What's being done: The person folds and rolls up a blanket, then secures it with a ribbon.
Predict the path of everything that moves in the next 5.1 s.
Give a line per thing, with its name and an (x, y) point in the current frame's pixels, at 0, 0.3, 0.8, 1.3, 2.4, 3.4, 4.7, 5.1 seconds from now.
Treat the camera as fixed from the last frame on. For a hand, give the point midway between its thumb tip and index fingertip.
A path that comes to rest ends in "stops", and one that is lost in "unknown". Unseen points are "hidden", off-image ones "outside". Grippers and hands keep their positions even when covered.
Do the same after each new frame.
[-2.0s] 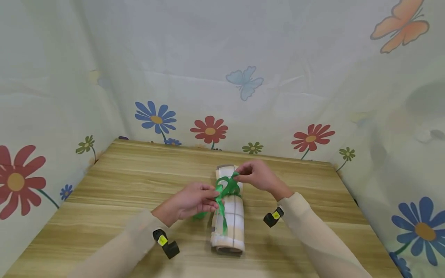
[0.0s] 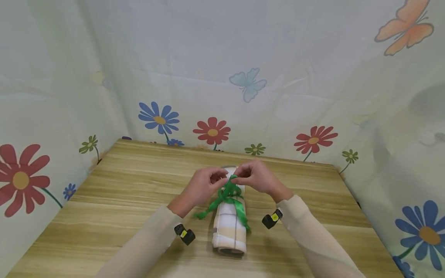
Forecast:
right hand: (228, 180) (229, 180) (229, 179) (231, 178) (233, 195) (233, 200) (231, 186) (232, 187)

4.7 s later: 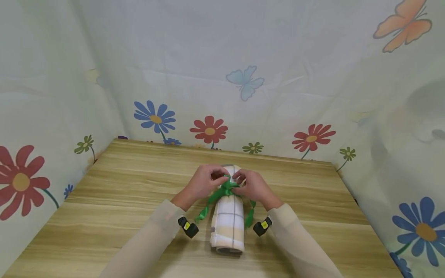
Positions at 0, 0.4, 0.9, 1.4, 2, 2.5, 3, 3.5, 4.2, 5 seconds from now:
left hand: (225, 177) (225, 177) (225, 177) (224, 177) (222, 181) (217, 186) (213, 190) (207, 191) (200, 190) (211, 190)
right hand: (228, 185) (230, 186) (228, 191) (226, 189) (228, 188) (236, 184) (241, 187) (248, 187) (255, 190) (240, 187)

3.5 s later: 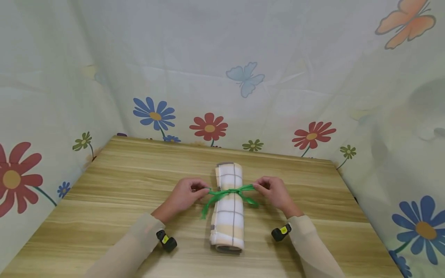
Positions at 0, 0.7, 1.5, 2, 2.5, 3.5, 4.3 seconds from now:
right hand: (248, 185) (255, 188) (239, 185) (241, 191) (242, 193) (246, 197) (227, 194)

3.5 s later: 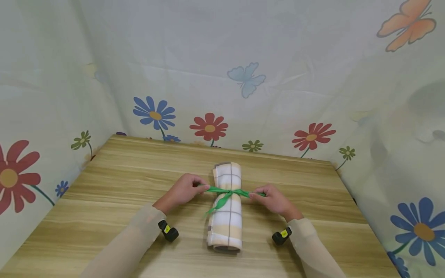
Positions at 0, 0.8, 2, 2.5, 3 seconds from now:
right hand: (245, 197) (227, 194) (233, 190) (239, 196) (242, 196)

